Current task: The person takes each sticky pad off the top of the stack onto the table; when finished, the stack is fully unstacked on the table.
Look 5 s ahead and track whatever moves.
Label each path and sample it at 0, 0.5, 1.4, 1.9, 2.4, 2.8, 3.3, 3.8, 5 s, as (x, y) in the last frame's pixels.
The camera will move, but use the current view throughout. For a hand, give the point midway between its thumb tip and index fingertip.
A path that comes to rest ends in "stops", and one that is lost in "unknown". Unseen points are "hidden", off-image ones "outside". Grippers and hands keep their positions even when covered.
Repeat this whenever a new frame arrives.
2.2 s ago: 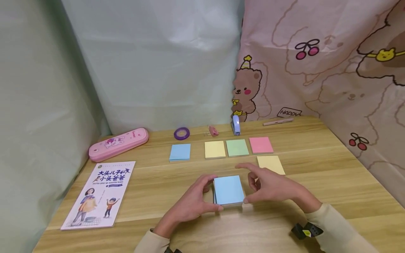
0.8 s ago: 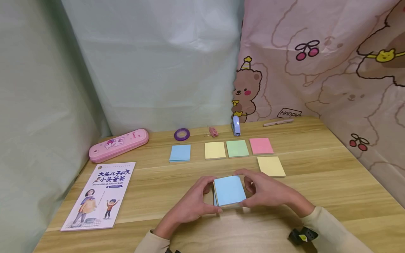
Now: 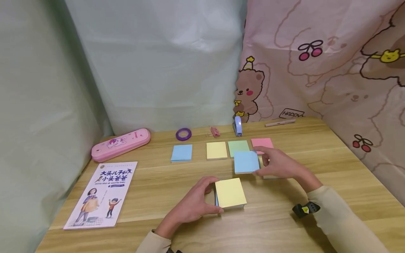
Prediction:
yellow sticky pad: (230, 193) (230, 193) (230, 193) (230, 193) (230, 193) (230, 192) (230, 192) (227, 192) (215, 169)
left hand: (215, 195) (215, 196) (215, 196) (215, 196) (215, 196) (215, 195) (215, 195) (212, 195) (200, 170)
right hand: (246, 162) (245, 169) (244, 169) (242, 176) (229, 195) stops

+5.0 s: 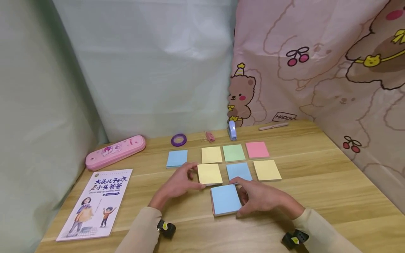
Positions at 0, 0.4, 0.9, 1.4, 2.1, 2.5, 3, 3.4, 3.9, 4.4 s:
blue sticky pad: (226, 199) (226, 199) (226, 199) (226, 199) (226, 199) (226, 199) (226, 199) (226, 198) (225, 198) (206, 193)
left hand: (196, 175) (198, 176) (198, 179) (199, 179) (197, 177) (199, 193) (210, 204) (211, 205) (210, 204) (193, 197)

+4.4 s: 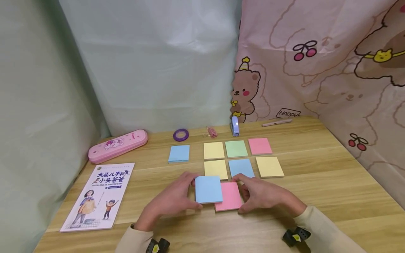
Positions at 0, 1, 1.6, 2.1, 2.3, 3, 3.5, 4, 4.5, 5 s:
blue sticky pad: (208, 189) (179, 175) stops
left hand: (194, 192) (166, 178) (165, 178) (165, 178) (165, 178) (166, 180) (187, 187) (211, 201) stops

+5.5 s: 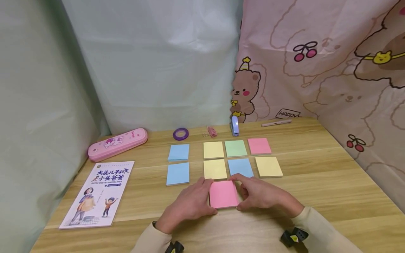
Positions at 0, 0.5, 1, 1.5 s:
pink sticky pad: (223, 194) (209, 195) (192, 196) (192, 198)
left hand: (208, 200) (194, 199) (178, 201) (179, 202)

